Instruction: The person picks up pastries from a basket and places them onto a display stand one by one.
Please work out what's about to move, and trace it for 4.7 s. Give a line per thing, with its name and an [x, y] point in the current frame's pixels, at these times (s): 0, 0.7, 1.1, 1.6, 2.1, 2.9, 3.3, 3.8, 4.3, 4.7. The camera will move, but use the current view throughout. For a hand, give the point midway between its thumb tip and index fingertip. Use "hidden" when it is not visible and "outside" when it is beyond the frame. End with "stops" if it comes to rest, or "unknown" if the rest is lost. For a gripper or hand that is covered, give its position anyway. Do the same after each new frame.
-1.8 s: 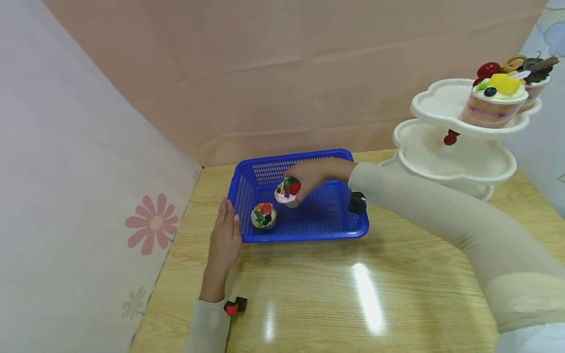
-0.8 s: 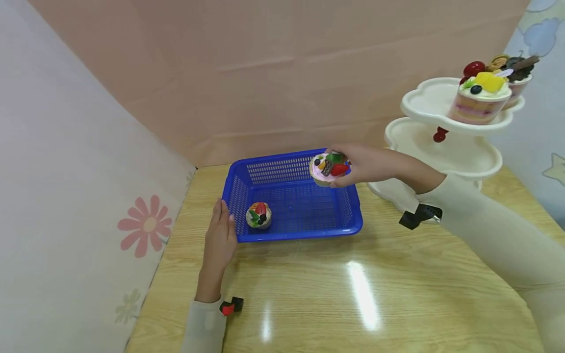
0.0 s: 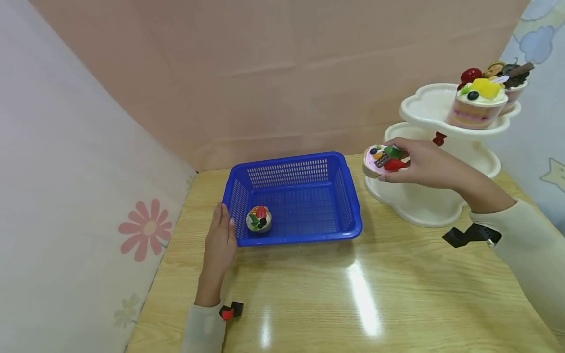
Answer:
pink-frosted strawberry cupcake: [385, 161] [423, 155] [424, 155] [422, 155] stops
right hand: [389, 164] [426, 158] [429, 157] [425, 145] [426, 149] [436, 166] [411, 188] [340, 200] [305, 211] [286, 213]

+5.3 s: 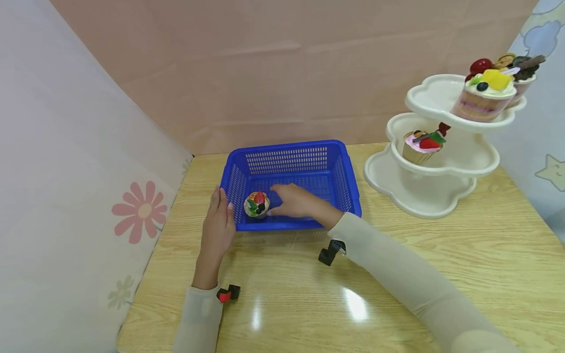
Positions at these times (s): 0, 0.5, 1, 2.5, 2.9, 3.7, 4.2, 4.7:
white-cream fruit cupcake with green leaves: [257, 205] [257, 205] [255, 205] [256, 204] [257, 205] [267, 199] [274, 194] [291, 192]
right hand: [272, 201] [269, 202] [264, 209] [262, 205] [263, 208] [273, 205] [281, 200] [295, 198]

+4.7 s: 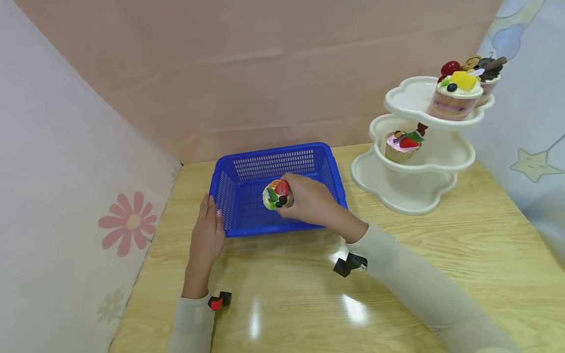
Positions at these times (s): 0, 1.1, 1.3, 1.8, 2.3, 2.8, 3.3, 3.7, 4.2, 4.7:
white-cream fruit cupcake with green leaves: [278, 195] [326, 193] [335, 195] [369, 191] [419, 178] [454, 160] [461, 148] [459, 145] [453, 147] hidden
right hand: [283, 201] [331, 198] [340, 198] [375, 192] [424, 181] [464, 161] [477, 148] [472, 144] [468, 144] unknown

